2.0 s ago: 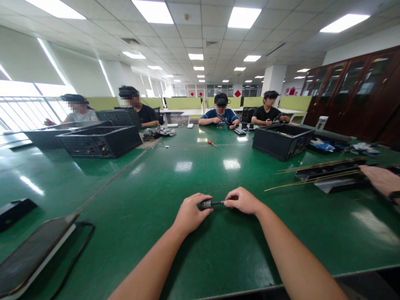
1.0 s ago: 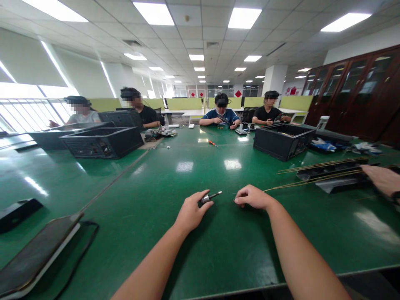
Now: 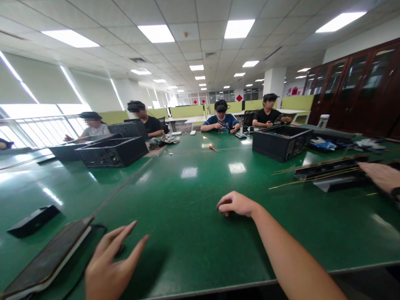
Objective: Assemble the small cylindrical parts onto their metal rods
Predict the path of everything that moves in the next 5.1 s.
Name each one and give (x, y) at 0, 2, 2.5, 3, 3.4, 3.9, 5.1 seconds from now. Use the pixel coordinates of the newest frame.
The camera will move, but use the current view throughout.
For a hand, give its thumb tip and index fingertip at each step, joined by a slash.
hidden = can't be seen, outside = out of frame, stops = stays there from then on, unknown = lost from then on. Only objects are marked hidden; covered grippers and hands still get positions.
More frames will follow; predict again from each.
metal cylinder with rod: hidden hidden (162, 221) (210, 207) stops
right hand: (220, 211)/(218, 210) (217, 226)/(207, 219) (216, 220)/(208, 206) (221, 215)/(217, 200) (218, 214)/(214, 207) (216, 211)/(214, 210) (216, 211)/(214, 211)

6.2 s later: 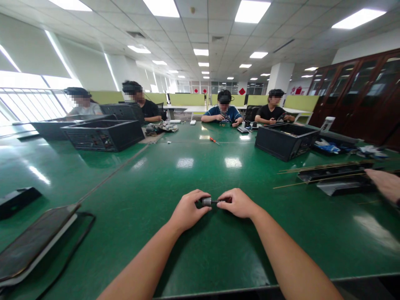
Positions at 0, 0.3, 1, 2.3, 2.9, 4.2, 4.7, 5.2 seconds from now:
metal cylinder with rod: (208, 202) (207, 201) (207, 200) (206, 198) (203, 196) (111, 240) stops
left hand: (209, 208)/(212, 199) (210, 208)/(211, 199) (209, 207)/(211, 198) (207, 205)/(210, 196) (205, 201)/(206, 193) (125, 245)/(107, 229) unknown

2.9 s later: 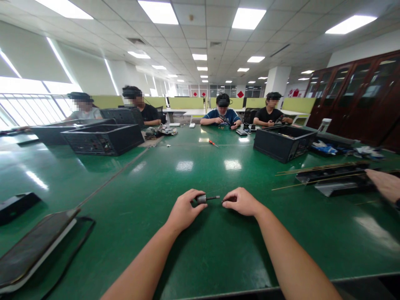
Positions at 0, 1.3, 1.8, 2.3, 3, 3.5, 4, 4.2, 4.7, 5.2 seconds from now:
metal cylinder with rod: (202, 198) (111, 244) (112, 244) (112, 244) (112, 244) (112, 244) (112, 245) (119, 238) (209, 203) (208, 207)
small metal ring nut: hidden hidden hidden hidden (88, 229) (98, 233) (105, 237) (146, 225) (222, 202) hidden
left hand: (205, 204)/(206, 195) (125, 250)/(108, 234) unknown
right hand: (224, 205)/(222, 205) (224, 206)/(221, 204) (224, 206)/(220, 205) (218, 207)/(213, 211) (218, 215)/(211, 214) (218, 216)/(210, 214) (218, 217)/(210, 214) (217, 218)/(209, 213) (216, 213)/(214, 196) (215, 209)/(212, 209)

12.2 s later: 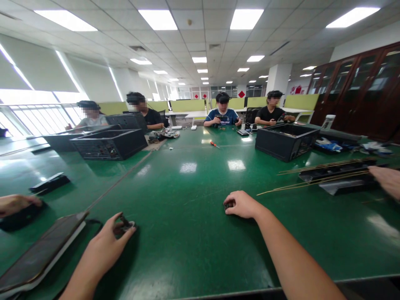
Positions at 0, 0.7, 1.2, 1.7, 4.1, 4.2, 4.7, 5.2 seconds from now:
metal cylinder with rod: (127, 227) (128, 229) (128, 229) (128, 229) (128, 229) (128, 229) (219, 222) (234, 217)
small metal ring nut: (227, 206) (170, 209) (117, 211) (119, 217) hidden hidden hidden hidden
smartphone: (44, 247) (44, 247) (44, 247) (44, 247) (26, 230) (20, 231) (51, 230) (64, 229)
left hand: (133, 224)/(122, 212) (211, 226)/(212, 227) (114, 211)/(111, 208) (121, 222)/(119, 215) (4, 236)/(42, 216) (21, 239)/(40, 217) (78, 234)/(66, 221) (92, 230)/(78, 221)
right hand: (227, 213)/(223, 207) (205, 238)/(208, 227) (212, 231)/(213, 217) (214, 229)/(214, 217) (167, 237)/(172, 209) (127, 244)/(147, 202) (212, 227)/(211, 227) (227, 220)/(225, 214)

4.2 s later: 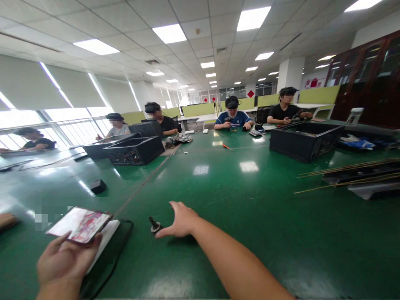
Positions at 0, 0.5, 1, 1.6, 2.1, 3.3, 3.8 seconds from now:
metal cylinder with rod: (156, 227) (239, 224) (254, 219) (249, 223) (252, 229) stops
smartphone: (80, 225) (101, 225) (110, 224) (109, 224) (110, 225) (112, 230) (112, 231)
left hand: (79, 231)/(90, 214) (117, 229)/(108, 218) (127, 227)/(117, 218) (119, 232)/(112, 217) (124, 230)/(114, 216) (109, 230)/(109, 220) (108, 229)/(108, 221)
right hand: (157, 240)/(170, 203) (232, 228)/(230, 228) (246, 222)/(244, 216) (250, 220)/(251, 217) (259, 234)/(259, 230) stops

